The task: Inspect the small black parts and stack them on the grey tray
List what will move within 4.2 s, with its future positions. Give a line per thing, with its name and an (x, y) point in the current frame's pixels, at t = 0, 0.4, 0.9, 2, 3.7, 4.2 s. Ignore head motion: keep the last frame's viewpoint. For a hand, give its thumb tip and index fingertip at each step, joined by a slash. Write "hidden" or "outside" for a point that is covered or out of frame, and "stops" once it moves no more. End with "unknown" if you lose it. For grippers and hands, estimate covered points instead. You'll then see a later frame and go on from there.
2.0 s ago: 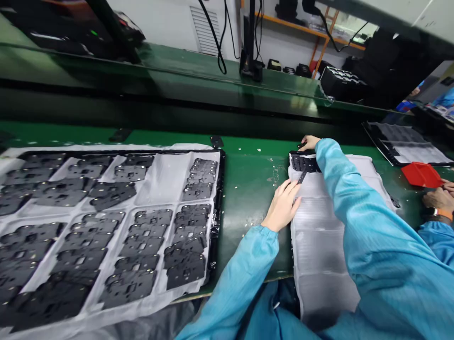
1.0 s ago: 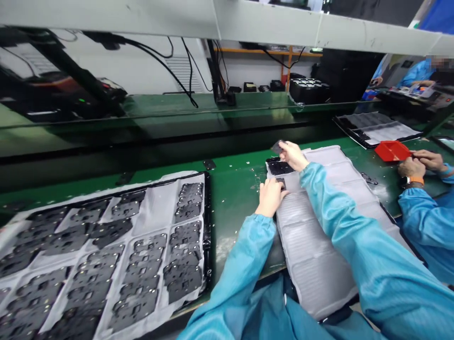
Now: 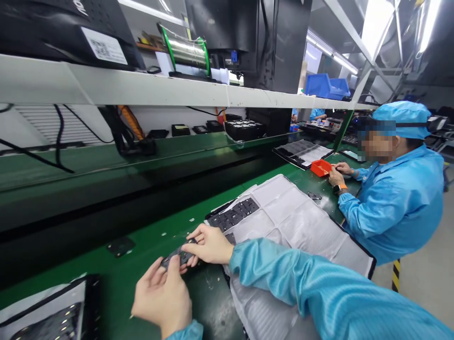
small black plastic part: (178, 257) (197, 218) (172, 200) (170, 199) (165, 193) (166, 194)
left hand: (80, 263)/(60, 264) (79, 270)/(69, 267) (70, 273)/(67, 267) (68, 276)/(66, 270) (58, 280)/(56, 274) (54, 278)/(50, 276)
right hand: (78, 262)/(88, 248) (75, 262)/(85, 252) (77, 255)/(81, 252) (78, 257)/(81, 257) (83, 250)/(84, 251) (82, 251)/(82, 250)

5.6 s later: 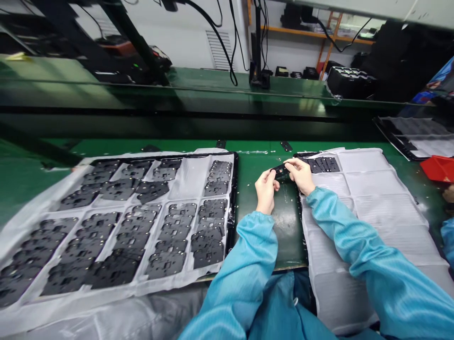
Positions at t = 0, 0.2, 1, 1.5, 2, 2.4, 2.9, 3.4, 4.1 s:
small black plastic part: (281, 173) (275, 171) (267, 169) (269, 166) (269, 167) (270, 172) (287, 177) (355, 137) (318, 143)
left hand: (178, 177)/(178, 176) (173, 177)/(174, 177) (171, 179)/(172, 177) (159, 176)/(167, 181) (170, 176)/(173, 174) (170, 178)/(173, 177) (174, 179)/(176, 176) (181, 181)/(185, 179) (176, 181)/(181, 179)
right hand: (189, 169)/(187, 168) (184, 173)/(184, 173) (181, 175)/(180, 177) (184, 173)/(183, 174) (182, 175)/(181, 177) (183, 179)/(180, 180) (188, 174)/(185, 175) (225, 149)/(227, 145) (215, 186)/(214, 177)

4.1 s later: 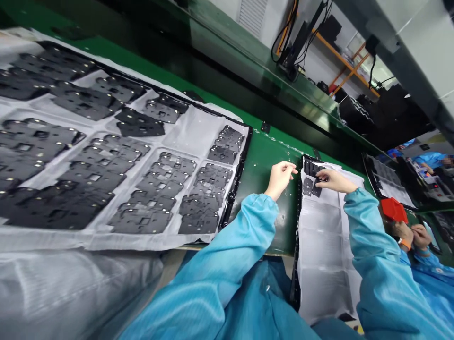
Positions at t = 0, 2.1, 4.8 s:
small black plastic part: (265, 127) hidden (297, 183)
left hand: (194, 173)/(199, 173) (203, 190)/(205, 192) (203, 175)/(199, 181)

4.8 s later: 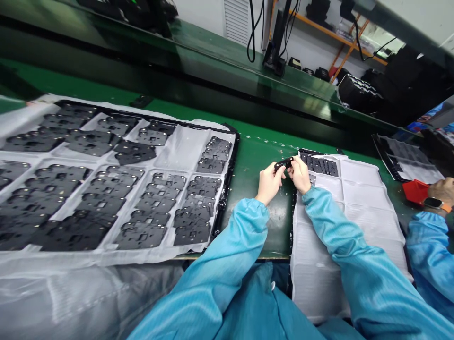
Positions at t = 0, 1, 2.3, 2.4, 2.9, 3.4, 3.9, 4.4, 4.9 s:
small black plastic part: (284, 164) (265, 165) (275, 177) (274, 176) (271, 179) (271, 183) (274, 181) stops
left hand: (187, 172)/(185, 179) (186, 169)/(184, 174) (189, 173)/(186, 167) (185, 170)/(185, 167) (176, 170)/(180, 170) (174, 171)/(178, 171) (179, 174)/(181, 165) (178, 168)/(179, 164) (177, 168)/(179, 165)
right hand: (195, 164)/(192, 170) (192, 164)/(190, 163) (196, 165)/(192, 165) (195, 166)/(192, 166) (190, 170)/(190, 173) (184, 175)/(182, 176) (188, 171)/(187, 176) stops

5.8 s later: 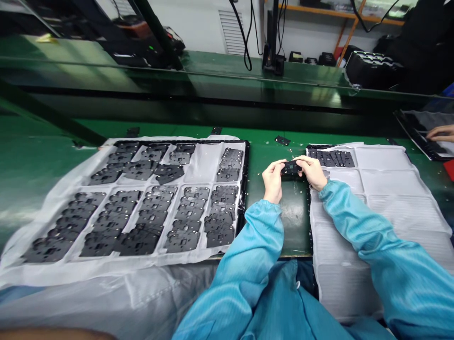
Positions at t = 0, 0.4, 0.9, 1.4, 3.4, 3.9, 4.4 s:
small black plastic part: (291, 168) (301, 169) (345, 149) (356, 161) hidden hidden hidden
small black plastic part: (282, 141) (282, 141) (282, 141) (282, 141) hidden hidden (361, 240)
left hand: (185, 169)/(187, 167) (190, 170)/(192, 167) (195, 170)/(194, 165) (193, 174)/(194, 171) unknown
right hand: (200, 167)/(195, 167) (203, 163)/(199, 162) (229, 148)/(227, 144) (231, 158)/(231, 159) unknown

